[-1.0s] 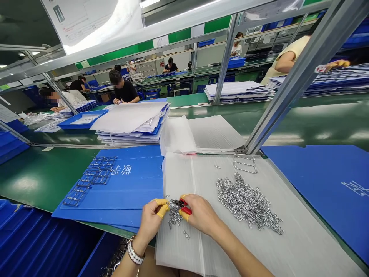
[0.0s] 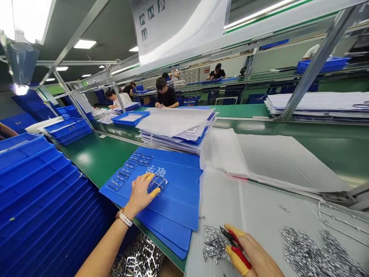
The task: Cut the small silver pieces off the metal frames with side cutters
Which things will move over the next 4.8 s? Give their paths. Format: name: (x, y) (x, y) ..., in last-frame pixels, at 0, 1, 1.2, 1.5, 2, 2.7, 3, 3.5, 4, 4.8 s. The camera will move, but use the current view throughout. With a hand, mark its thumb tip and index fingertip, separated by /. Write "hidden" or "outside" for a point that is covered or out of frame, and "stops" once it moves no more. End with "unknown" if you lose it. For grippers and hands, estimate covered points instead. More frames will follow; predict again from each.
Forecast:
red-handled side cutters: (235, 245) (233, 247) (219, 240) (213, 239) (214, 240) (213, 239) (218, 241) (225, 235) (224, 236) (226, 245)
silver metal frame: (158, 183) (203, 225) (203, 228) (202, 231) (203, 228) (203, 227) (206, 230) (207, 231) (208, 232) (209, 227)
left hand: (159, 189)/(157, 175) (188, 195)/(209, 201) (189, 200)/(210, 204) (188, 204)/(209, 206) (189, 204)/(208, 204) (190, 204)/(207, 203) (190, 203)/(211, 205) (192, 204)/(216, 208) (193, 203)/(216, 208) (193, 203)/(214, 205)
right hand: (230, 246)/(224, 228) (229, 247)/(223, 228) (217, 240)/(214, 226) (212, 240)/(211, 231) (212, 240)/(210, 226) (213, 238)/(213, 232) (220, 240)/(220, 231) (226, 235)/(227, 232) (230, 238)/(230, 233) (230, 245)/(231, 241)

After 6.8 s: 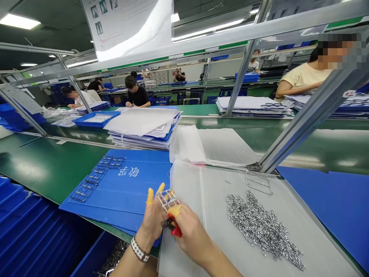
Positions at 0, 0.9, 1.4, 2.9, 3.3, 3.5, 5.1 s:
red-handled side cutters: (174, 226) (178, 217) (186, 211) (190, 218) (189, 217) (189, 222) hidden
silver metal frame: (168, 201) (169, 210) (171, 211) (173, 209) (173, 208) (174, 206) (126, 230)
left hand: (152, 190)/(163, 183) (157, 194)/(173, 190) (158, 192)/(178, 192) (159, 191)/(178, 191) (160, 191)/(178, 190) (160, 191)/(178, 189) (126, 229)/(141, 214)
right hand: (178, 221)/(169, 218) (175, 216)/(177, 211) (185, 211)/(188, 208) (192, 218)/(193, 214) (192, 217)/(193, 214) (190, 222)/(192, 216) unknown

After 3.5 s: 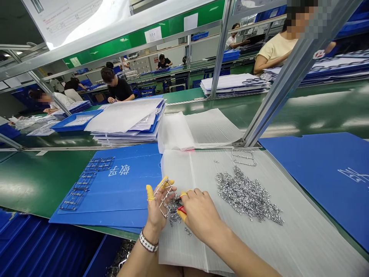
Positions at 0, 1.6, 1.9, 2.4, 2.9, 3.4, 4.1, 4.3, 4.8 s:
red-handled side cutters: (181, 208) hidden hidden hidden (175, 216) (173, 218) (174, 218) (178, 215) (183, 210)
silver metal frame: (164, 197) (115, 232) hidden hidden hidden hidden hidden hidden hidden
silver metal frame: (72, 202) (72, 202) (61, 212) (70, 199) (164, 203) (166, 204) (167, 205) (169, 204) (171, 210)
left hand: (149, 185)/(167, 179) (114, 232)/(131, 212) (78, 212)/(76, 204) (74, 196)/(67, 189) (154, 186)/(170, 184) (157, 186)/(172, 184) (161, 187)/(174, 186) (166, 189)/(176, 187) (166, 190)/(178, 186)

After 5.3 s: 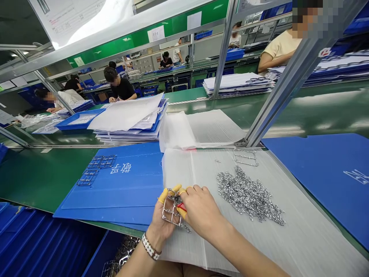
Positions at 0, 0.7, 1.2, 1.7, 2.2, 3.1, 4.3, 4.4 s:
red-handled side cutters: (181, 205) (188, 199) (187, 189) (186, 207) (182, 206) (180, 217) (186, 186) (183, 188)
silver metal frame: (172, 209) (172, 206) (171, 203) (163, 205) (165, 206) (166, 204) (176, 202) (175, 204)
left hand: (169, 189)/(180, 186) (172, 191)/(175, 183) (183, 206)/(171, 182) (159, 185)/(174, 184) (161, 186)/(176, 188) (160, 185)/(177, 186) (182, 208)/(169, 180) (185, 213)/(173, 184)
right hand: (183, 204)/(183, 198) (186, 201)/(186, 196) (178, 193)/(181, 191) (186, 206)/(187, 201) (182, 206)/(185, 201) (182, 216)/(183, 207) (176, 189)/(181, 189) (174, 190)/(178, 189)

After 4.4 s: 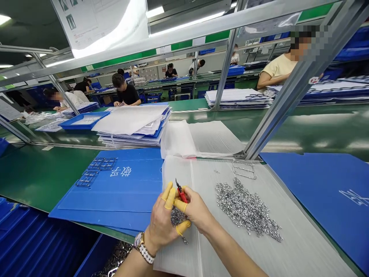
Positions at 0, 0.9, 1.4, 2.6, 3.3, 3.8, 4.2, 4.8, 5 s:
red-handled side cutters: (183, 195) (176, 213) (172, 213) (183, 207) (184, 209) (186, 214) stops
silver metal frame: (175, 209) (164, 207) (164, 207) (170, 211) (171, 212) (169, 208) (169, 207) stops
left hand: (183, 220)/(173, 190) (151, 189)/(168, 186) (153, 190)/(169, 187) (159, 192)/(176, 190) (159, 192)/(177, 190) (155, 189)/(174, 188) stops
right hand: (174, 197)/(178, 196) (174, 212)/(173, 204) (171, 212)/(173, 207) (181, 207)/(185, 202) (185, 208)/(187, 205) (187, 213)/(189, 210) stops

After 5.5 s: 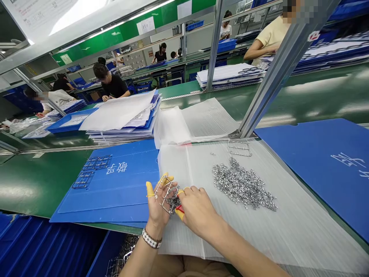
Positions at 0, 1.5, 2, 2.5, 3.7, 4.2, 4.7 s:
red-handled side cutters: (179, 208) (196, 190) hidden hidden (173, 202) stops
silver metal frame: (166, 193) (93, 257) hidden hidden hidden hidden hidden
silver metal frame: (82, 181) (82, 181) (78, 184) (86, 180) (162, 200) stops
left hand: (149, 181)/(167, 175) (59, 243)/(93, 219) (84, 188)/(85, 184) (90, 196)/(98, 177) (148, 184)/(166, 177) stops
right hand: (180, 208)/(182, 200) (197, 199)/(191, 185) unknown

